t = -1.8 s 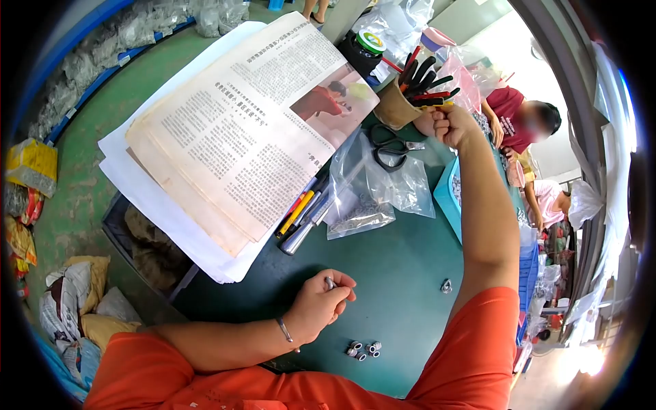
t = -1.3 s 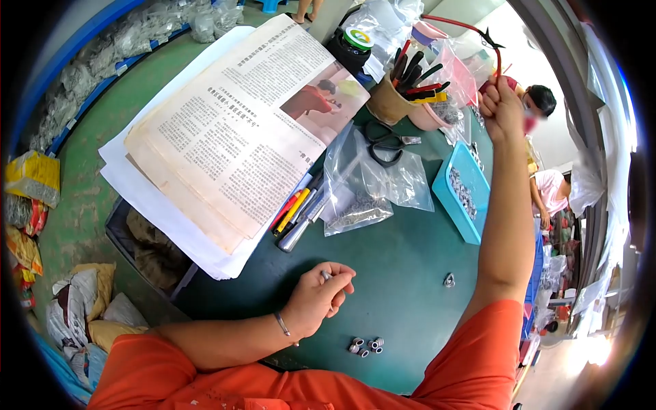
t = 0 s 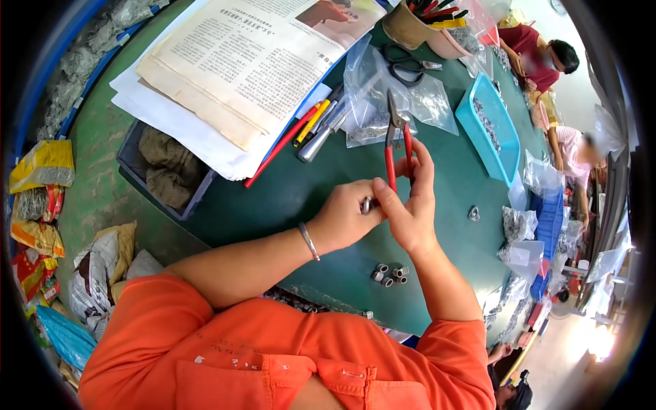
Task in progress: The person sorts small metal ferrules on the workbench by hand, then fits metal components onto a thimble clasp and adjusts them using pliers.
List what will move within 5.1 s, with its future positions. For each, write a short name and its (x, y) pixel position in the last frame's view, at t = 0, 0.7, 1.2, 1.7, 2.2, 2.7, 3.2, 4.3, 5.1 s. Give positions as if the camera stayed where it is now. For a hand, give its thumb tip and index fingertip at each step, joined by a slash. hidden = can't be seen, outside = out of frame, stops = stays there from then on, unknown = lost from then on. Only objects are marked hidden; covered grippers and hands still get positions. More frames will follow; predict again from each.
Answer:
red-handled pliers: (396, 131) (426, 186) (417, 205) (406, 201) (403, 201) (403, 209) (393, 263) (386, 294) (366, 288)
silver metal thimble clasp: (367, 205) (366, 166) (374, 165) (375, 167) (375, 176) (375, 177) (386, 230) (366, 270) (354, 271)
left hand: (384, 209)/(385, 195) (378, 175)/(379, 173) (369, 161)/(377, 160) (376, 175)/(376, 166) (377, 176)/(375, 176) (379, 183)/(374, 182) (402, 230)/(378, 233) (377, 249)/(364, 258) (366, 266)/(354, 268)
right hand: (378, 185)/(410, 146) (415, 223)/(432, 185) (415, 242)/(415, 198) (412, 228)/(428, 190) (420, 229)/(426, 191) (432, 235)/(428, 196) (415, 287)/(420, 255) (394, 316)/(417, 286) (380, 315)/(394, 284)

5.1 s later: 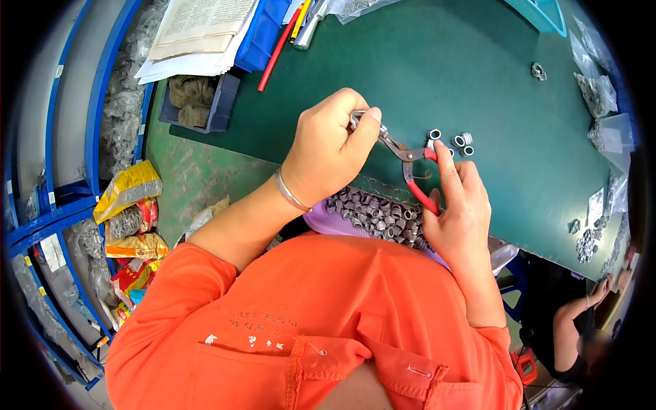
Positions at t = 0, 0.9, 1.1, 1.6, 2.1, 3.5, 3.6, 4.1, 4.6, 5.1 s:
red-handled pliers: (410, 159) (409, 145) (409, 143) (417, 137) (419, 145) (397, 163) (400, 159) (389, 157) (383, 160) (377, 156)
silver metal thimble clasp: (364, 122) (368, 114) (369, 111) (373, 116) (376, 121) (367, 128) (369, 127) (379, 116) (369, 125) (367, 115)
left hand: (374, 111)/(366, 120) (380, 112)/(366, 116) (381, 108)/(368, 112) (364, 97)/(363, 111) (379, 135)/(366, 134) (350, 129)/(350, 126) (339, 113)/(358, 120) (352, 72)/(374, 116) (349, 89)/(368, 127) (331, 89)/(366, 122)
right hand: (442, 199)/(441, 145) (438, 189)/(438, 132) (438, 189)/(435, 132) (454, 178)/(448, 126) (452, 188)/(449, 128) (411, 228)/(384, 175) (410, 225)/(381, 175) (407, 226)/(367, 175) (419, 234)/(357, 189) (422, 240)/(338, 192)

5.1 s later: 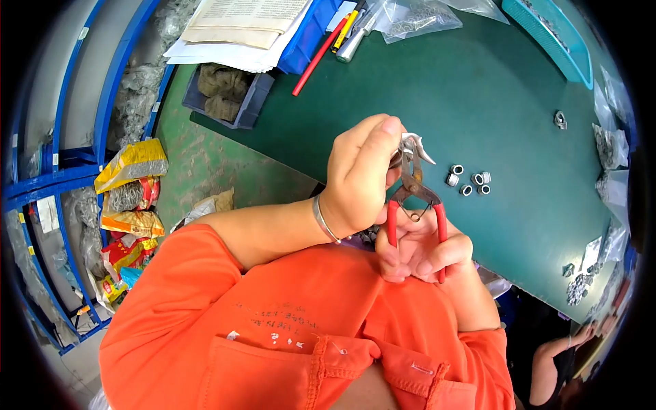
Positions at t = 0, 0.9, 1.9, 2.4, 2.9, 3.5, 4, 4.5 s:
red-handled pliers: (412, 188) (431, 164) (484, 98) (484, 98) (484, 98) (484, 98) (489, 108) hidden
silver metal thimble clasp: (412, 148) (422, 118) (420, 164) (417, 168) (419, 166) (407, 112) (437, 72) (430, 68)
left hand: (385, 116)/(408, 153) (415, 132)/(415, 118) (410, 165)/(407, 152) (410, 182)/(410, 164) (404, 173)/(409, 156) (407, 114)/(402, 107) (435, 75)/(432, 69) (428, 73)/(425, 65)
right hand: (438, 270)/(367, 214) (431, 242)/(402, 182) (437, 175)/(444, 154) (435, 173)/(443, 158) (440, 173)/(443, 164) (480, 133)/(501, 96) (499, 159)/(508, 86) unknown

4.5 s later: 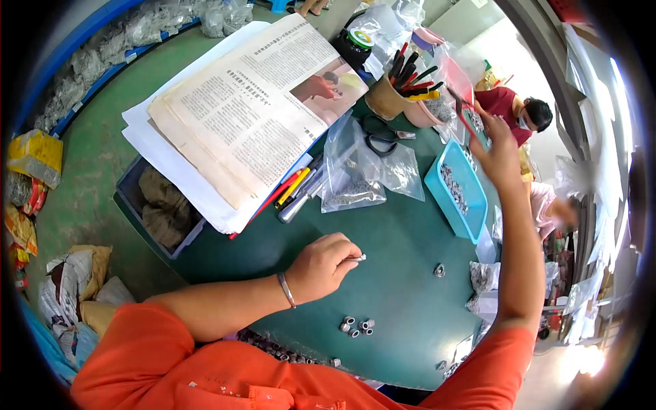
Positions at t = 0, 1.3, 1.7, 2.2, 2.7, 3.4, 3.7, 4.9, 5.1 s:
red-handled pliers: (463, 108) (414, 89) (414, 89) (404, 89) (403, 89) (405, 90) (427, 82) (387, 128) (388, 125)
silver metal thimble clasp: (358, 258) (367, 270) (366, 267) (366, 266) (366, 268) (363, 267) (363, 267) (358, 263) (356, 260)
dark-handled long-nose pliers: hidden (423, 75) (421, 80) (424, 81) (431, 76) (434, 91) (453, 85) (386, 228) (386, 228)
dark green-handled cutting pliers: hidden hidden hidden hidden (422, 69) (425, 116) (413, 123) stops
left hand: (354, 260)/(355, 256) (354, 280)/(366, 269) (351, 278)/(362, 266) (353, 274)/(364, 266) (354, 273)/(364, 266) (357, 270)/(359, 264) (356, 270)/(360, 264) (351, 266)/(357, 260) (349, 263)/(353, 257)
right hand: (473, 143)/(480, 115) (439, 56)/(435, 52) (431, 72)/(436, 73) (449, 63)/(449, 62) (465, 56)/(466, 56) (462, 73)/(464, 72) (489, 96)/(490, 94) (432, 218)/(431, 215) (412, 161)/(414, 153)

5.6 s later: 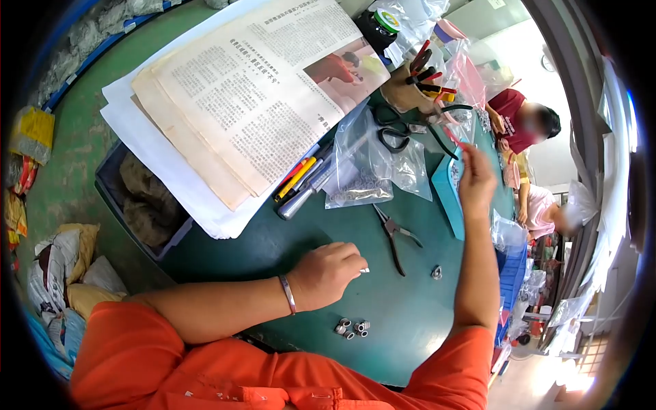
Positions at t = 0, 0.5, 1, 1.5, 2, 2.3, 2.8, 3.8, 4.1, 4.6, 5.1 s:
red-handled pliers: (447, 123) (467, 80) (433, 79) (433, 79) (433, 79) (433, 79) (433, 79) hidden hidden hidden hidden
silver metal thimble clasp: (365, 270) (364, 271) (363, 269) (364, 272) (363, 270) (365, 272) (363, 268) (362, 272) (361, 270) (358, 260) (355, 255)
dark green-handled cutting pliers: (430, 120) (430, 120) (430, 120) (435, 114) (444, 74) stops
black loop-handled scissors: (396, 129) (396, 129) (396, 129) (396, 129) (396, 129) (396, 129) (405, 140) (468, 71) (441, 89) (449, 93) (448, 92)
left hand: (357, 272)/(360, 268) (356, 273)/(359, 269) (355, 270)/(358, 268) (355, 274)/(358, 270) (356, 273)/(359, 269) (355, 273)/(359, 269) (353, 272)/(358, 267) (358, 273)/(360, 271) (355, 271)/(359, 267) (353, 257)/(365, 246) (355, 253)/(358, 248)
right hand: (466, 152)/(466, 144) (487, 82)/(484, 79) (446, 47)/(444, 54) (448, 138)/(450, 136) (455, 79)/(456, 80) (486, 64)/(484, 71) (416, 138)/(413, 143) (492, 57)/(489, 52) (444, 47)/(444, 52) (470, 164)/(472, 158) (448, 130)/(456, 128)

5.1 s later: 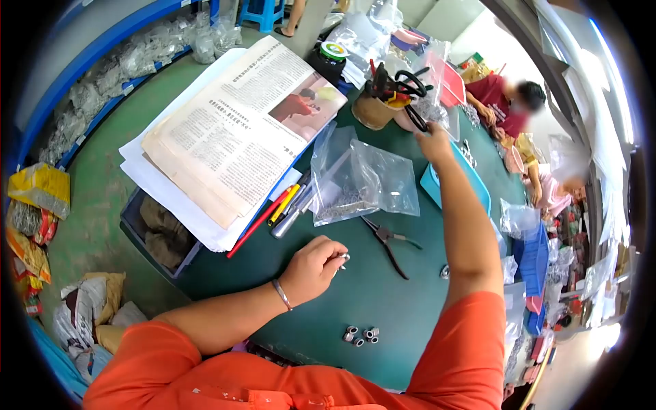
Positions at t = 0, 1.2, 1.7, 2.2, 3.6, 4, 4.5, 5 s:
silver metal thimble clasp: (342, 260) (344, 259) (345, 274) (326, 315) (321, 336) (324, 338) (320, 334) (331, 325)
dark-handled long-nose pliers: (383, 236) (383, 236) (391, 243) (391, 353) (405, 368) (347, 357) (349, 355) (353, 350)
black loop-handled scissors: (409, 96) (395, 81) hidden hidden hidden hidden hidden hidden
left hand: (342, 259)/(343, 254) (341, 257)/(341, 253) (341, 269)/(346, 254) (320, 315)/(328, 297) (316, 332)/(318, 330) (318, 332)/(319, 328) (312, 329)/(313, 327) (317, 321)/(322, 319)
right hand: (420, 133)/(429, 128) (454, 97)/(447, 97) (398, 269)/(411, 246) (359, 371)/(377, 348) (372, 372)/(395, 359) (344, 370)/(356, 362) (338, 372)/(360, 352) (345, 364)/(367, 345)

